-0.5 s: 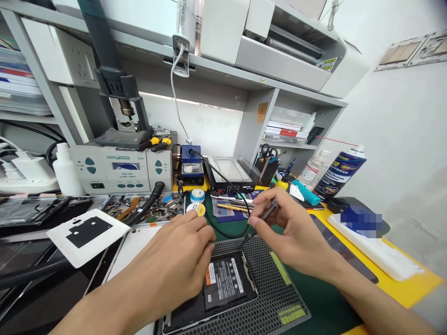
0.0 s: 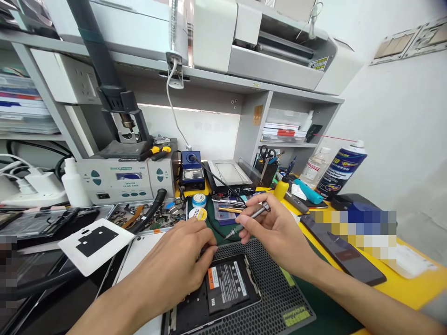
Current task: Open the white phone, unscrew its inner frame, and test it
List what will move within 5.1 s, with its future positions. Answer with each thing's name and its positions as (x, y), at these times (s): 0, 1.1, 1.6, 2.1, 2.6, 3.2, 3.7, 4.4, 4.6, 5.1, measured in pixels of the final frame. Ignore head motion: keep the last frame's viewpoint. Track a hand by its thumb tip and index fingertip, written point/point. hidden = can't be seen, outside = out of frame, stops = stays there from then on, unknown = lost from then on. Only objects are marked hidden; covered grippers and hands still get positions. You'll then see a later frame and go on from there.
gray precision screwdriver: (247, 221) (257, 215) (265, 213) (267, 240) (270, 258) (272, 271) (274, 282) (278, 269) (278, 265) (278, 263)
left hand: (213, 245)/(210, 258) (199, 230)/(199, 241) (184, 226)/(188, 235) unknown
right hand: (240, 216)/(248, 208) (250, 212)/(257, 205) (256, 210)/(262, 203) (263, 244)/(263, 240) (267, 265)/(266, 265) unknown

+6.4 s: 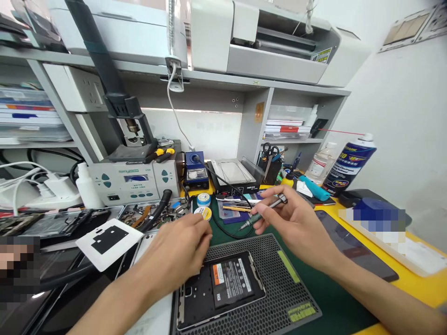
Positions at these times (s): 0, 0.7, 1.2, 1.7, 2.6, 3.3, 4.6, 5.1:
gray precision screwdriver: (264, 210) (278, 208) (290, 237) stops
white phone with black inner frame: (219, 288) (219, 288) (219, 288) (221, 284) (218, 286) (233, 240) (209, 262) (213, 262)
left hand: (208, 234)/(208, 244) (204, 231)/(205, 241) (204, 231)/(200, 238) outside/(205, 266) outside/(215, 257) (228, 210)/(236, 213) (193, 203)/(223, 216) (194, 205)/(218, 218)
right hand: (256, 204)/(262, 199) (266, 201)/(262, 192) (279, 234)/(256, 212) (272, 236)/(257, 222) (268, 328)/(230, 253) (231, 282)/(226, 238) (217, 240)/(225, 249) (217, 247)/(218, 256)

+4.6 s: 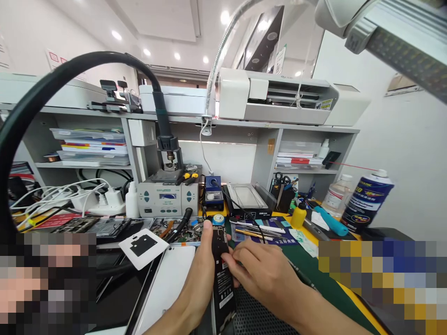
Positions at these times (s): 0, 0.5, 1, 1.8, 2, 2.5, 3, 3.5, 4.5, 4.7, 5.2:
white phone with black inner frame: (221, 277) (225, 280) (226, 280) (229, 277) (229, 277) (231, 279) (232, 278) (231, 278) (225, 260) (227, 262) (230, 266)
left hand: (213, 220)/(235, 236) (213, 222)/(231, 238) (215, 226)/(233, 237) (233, 231)/(254, 264) (245, 259)/(252, 250) (245, 276)/(253, 248) (243, 273)/(249, 254) (240, 261)/(249, 253) (236, 245)/(237, 235) (238, 253)/(237, 234) (242, 255)/(237, 238)
right hand: (229, 255)/(236, 266) (229, 264)/(230, 273) (234, 258)/(234, 264) (243, 258)/(241, 262) (244, 258)/(244, 263) (242, 263)/(245, 271) (246, 262)/(249, 272) (248, 263)/(250, 270) (242, 259)/(251, 249) (235, 264)/(241, 249) (231, 275)/(241, 252)

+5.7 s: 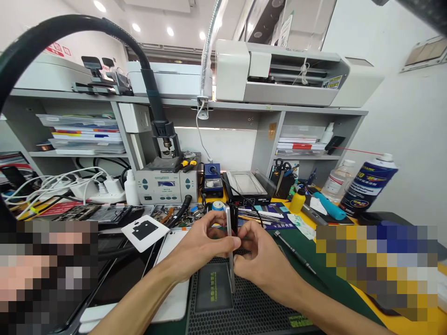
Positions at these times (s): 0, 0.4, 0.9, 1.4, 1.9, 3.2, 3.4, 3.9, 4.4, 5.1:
white phone with black inner frame: (231, 249) (231, 250) (229, 253) (226, 250) (225, 251) (228, 249) (232, 253) (222, 246) (245, 273) (234, 246)
left hand: (241, 239)/(236, 225) (241, 239)/(236, 224) (239, 249)/(237, 228) (239, 258)/(235, 225) (239, 256)/(234, 227) (239, 273)/(238, 235) (241, 281)/(240, 240) (237, 271)/(228, 226) (224, 268)/(251, 246) (244, 247)/(231, 225)
right hand: (231, 261)/(241, 243) (233, 274)/(240, 252) (232, 277)/(239, 259) (237, 291)/(242, 266) (236, 291)/(241, 270) (237, 291)/(244, 272) (239, 300)/(239, 278) (247, 277)/(244, 246) (255, 272)/(254, 255) (238, 294)/(246, 257)

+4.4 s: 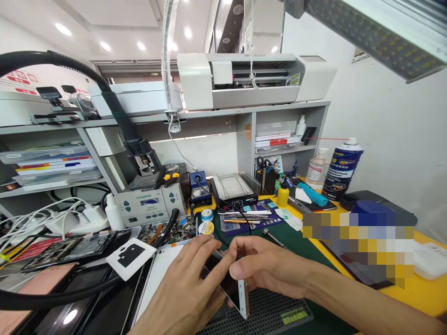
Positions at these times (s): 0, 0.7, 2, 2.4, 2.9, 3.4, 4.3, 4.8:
white phone with black inner frame: (229, 280) (218, 254) (217, 270) (218, 271) (219, 276) (221, 277) (224, 280) (225, 278)
left hand: (212, 279)/(234, 251) (224, 254)/(216, 233) (220, 260)/(215, 232) (223, 264)/(220, 233) (224, 265)/(222, 236) (229, 264)/(226, 236) (233, 273)/(227, 243) (232, 274)/(225, 244)
right hand: (232, 279)/(235, 260) (222, 304)/(230, 264) (228, 316)/(222, 258) (232, 322)/(219, 244) (231, 322)/(221, 236) (225, 291)/(218, 236) (228, 265)/(214, 222) (230, 259)/(215, 223)

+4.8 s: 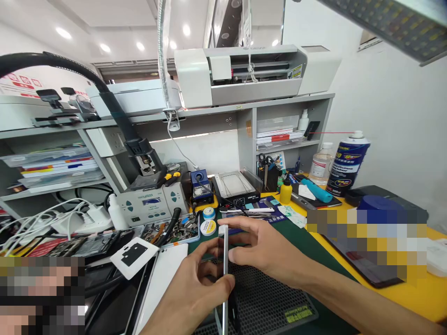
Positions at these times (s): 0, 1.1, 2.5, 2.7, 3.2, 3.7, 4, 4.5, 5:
white phone with black inner frame: (226, 277) (229, 266) (197, 273) (190, 271) (185, 272) (185, 273) (189, 275) (200, 295) (206, 288)
left hand: (234, 272)/(226, 242) (235, 264)/(226, 244) (200, 241)/(224, 254) (191, 236)/(221, 260) (191, 243)/(221, 269) (191, 242)/(225, 273) (198, 244)/(218, 287) (210, 239)/(224, 288) unknown
right hand: (231, 258)/(216, 221) (227, 237)/(216, 220) (228, 242)/(219, 220) (231, 246)/(219, 225) (231, 253)/(218, 227) (232, 257)/(217, 227) (230, 270)/(218, 219) outside/(193, 253) (230, 303)/(205, 256)

